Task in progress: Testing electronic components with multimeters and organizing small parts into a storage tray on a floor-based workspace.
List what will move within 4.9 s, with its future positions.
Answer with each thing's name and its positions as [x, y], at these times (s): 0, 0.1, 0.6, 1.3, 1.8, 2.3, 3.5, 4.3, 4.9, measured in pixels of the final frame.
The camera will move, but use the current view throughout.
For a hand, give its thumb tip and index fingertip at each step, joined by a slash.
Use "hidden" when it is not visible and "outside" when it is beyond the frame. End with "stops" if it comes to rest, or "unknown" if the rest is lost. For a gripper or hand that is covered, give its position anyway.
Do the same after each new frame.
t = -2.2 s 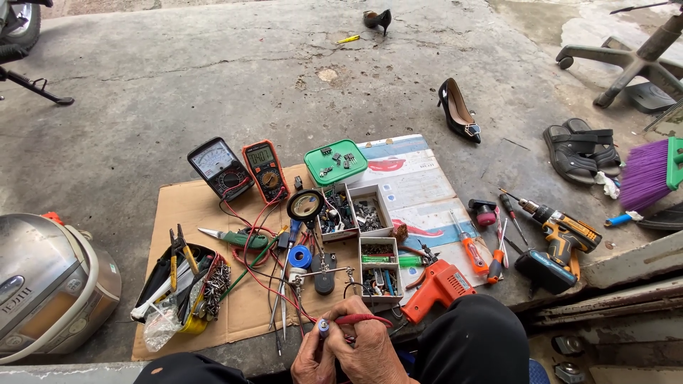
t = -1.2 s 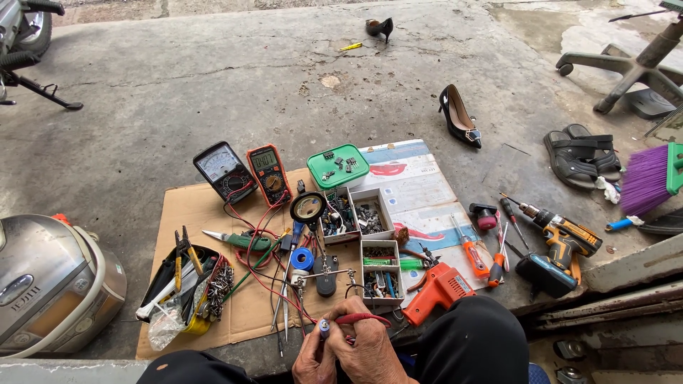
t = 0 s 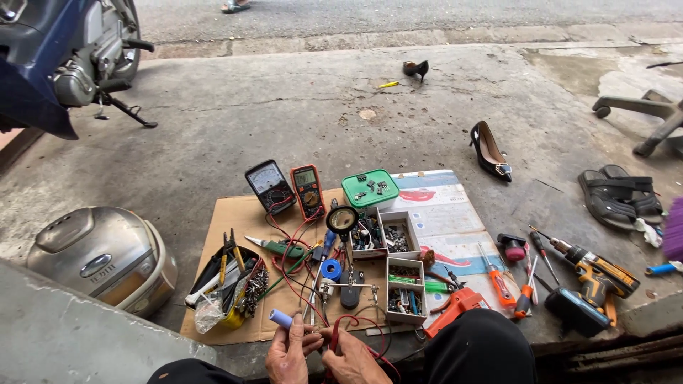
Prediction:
blue cylindrical battery: [282, 319] [282, 316] [242, 230] [264, 208] [272, 209] [273, 212] [262, 208] [273, 212] [268, 211]
red multimeter probe: [334, 337] [327, 336] [337, 339] [354, 345] [356, 358] [363, 364] hidden [344, 347] [344, 347]
black multimeter probe: [323, 343] [317, 343] [303, 344] [288, 316] stops
left hand: [297, 321]/[301, 316] [295, 319]/[302, 315] [259, 240]/[235, 215] [278, 215]/[275, 200] [282, 214]/[280, 197] [283, 217]/[282, 202] [316, 230]/[248, 175] [319, 233]/[263, 180] [315, 227]/[255, 179]
right hand: [329, 353]/[322, 337] [320, 352]/[319, 348] [306, 322]/[324, 334] [314, 298]/[311, 284] [317, 314]/[311, 300] [318, 316]/[318, 308] [294, 283]/[300, 273] [285, 292]/[290, 277] [282, 295]/[292, 279]

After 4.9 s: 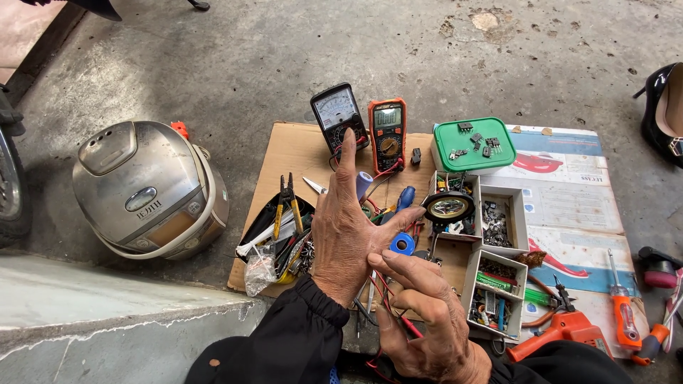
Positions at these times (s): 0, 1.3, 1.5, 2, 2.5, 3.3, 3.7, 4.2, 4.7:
blue cylindrical battery: [363, 185] [385, 218] [385, 218] [378, 216] [350, 209] [310, 199] [320, 199] [332, 199] [334, 190]
left hand: [422, 214]/[352, 136] [394, 229]/[389, 173] [394, 229]/[390, 173] [401, 214]/[387, 178] [358, 186]/[365, 229] [302, 175]/[305, 173] [314, 186]/[312, 175] [326, 176]/[327, 173] [333, 189]/[331, 171]
right hand: [373, 309]/[393, 299] [364, 323]/[384, 308] [365, 322]/[383, 309] [363, 321]/[382, 308] [366, 323]/[391, 318] [575, 242]/[585, 218] [544, 252]/[549, 228] [539, 247]/[544, 228] [534, 247]/[540, 227]

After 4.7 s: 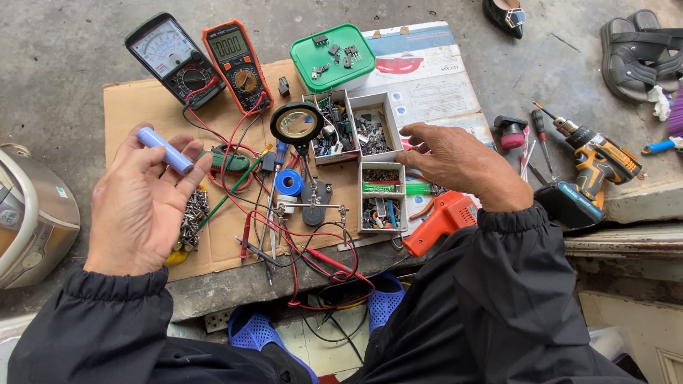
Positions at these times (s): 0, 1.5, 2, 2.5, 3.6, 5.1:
blue cylindrical battery: [164, 150] [434, 105] [449, 107] [444, 113] [424, 132] [343, 116]
helping-hands stand with magnifier: [308, 172] [308, 172] [317, 183] [317, 186] [309, 185] [309, 185]
small round flux tub: [286, 203] [286, 203] [286, 203] [286, 203] [286, 203] [278, 215]
left hand: [158, 148]/[153, 127] [313, 257]/[309, 245] [340, 242]/[342, 226] [339, 262]/[334, 256] [275, 261]/[271, 260] [285, 219]/[272, 191]
right hand: [399, 156]/[407, 136] [446, 69]/[427, 62] [459, 80]/[438, 64] [451, 85]/[429, 73] [424, 135]/[423, 93] [397, 108]/[404, 82]

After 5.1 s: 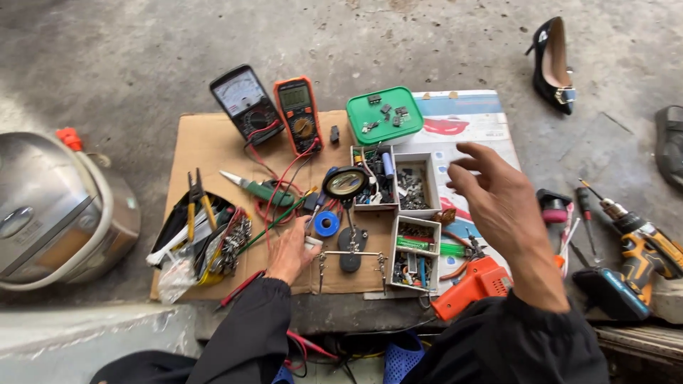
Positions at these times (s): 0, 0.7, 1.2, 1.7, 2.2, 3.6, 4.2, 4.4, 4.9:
small round flux tub: [313, 243] [323, 261] [363, 286] [375, 284] [390, 272] [400, 251] [400, 255] hidden hidden
left hand: [318, 248]/[310, 219] [319, 265]/[317, 246] [367, 303]/[356, 269] [379, 297]/[367, 265] [389, 283]/[386, 254] [391, 264]/[389, 244] [391, 267]/[389, 242] [399, 266]/[400, 248] [418, 259]/[414, 258]
right hand: [450, 167]/[457, 142] [472, 196]/[471, 178] [469, 201]/[469, 183] [460, 196]/[462, 181] [463, 195]/[464, 181] [470, 193]/[470, 181] [467, 194]/[468, 181] [471, 193]/[473, 180] [504, 197]/[504, 182]

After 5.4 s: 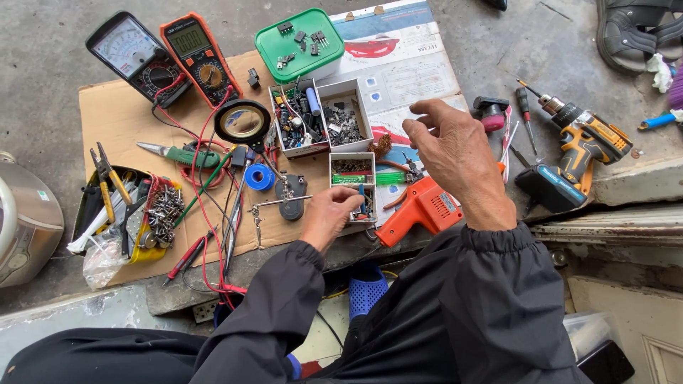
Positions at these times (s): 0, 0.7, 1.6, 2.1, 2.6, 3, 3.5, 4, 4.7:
piece of solder wire: hidden hidden [371, 235] [360, 248] [344, 268] [217, 253] [222, 201] stops
left hand: [361, 202]/[358, 196] [344, 214]/[344, 220] [365, 240]/[364, 238] [366, 248]/[366, 245] [343, 300]/[341, 293] [183, 298]/[190, 289] [208, 235]/[200, 224] [252, 282]/[250, 262] [271, 269]/[295, 266]
right hand: [410, 119]/[416, 105] [404, 123]/[408, 108] [413, 129]/[423, 115] [416, 144]/[423, 129] [424, 150]/[428, 133] [396, 154]/[403, 137] [387, 157]/[397, 140] [388, 159]/[398, 145] [377, 153]/[390, 143]

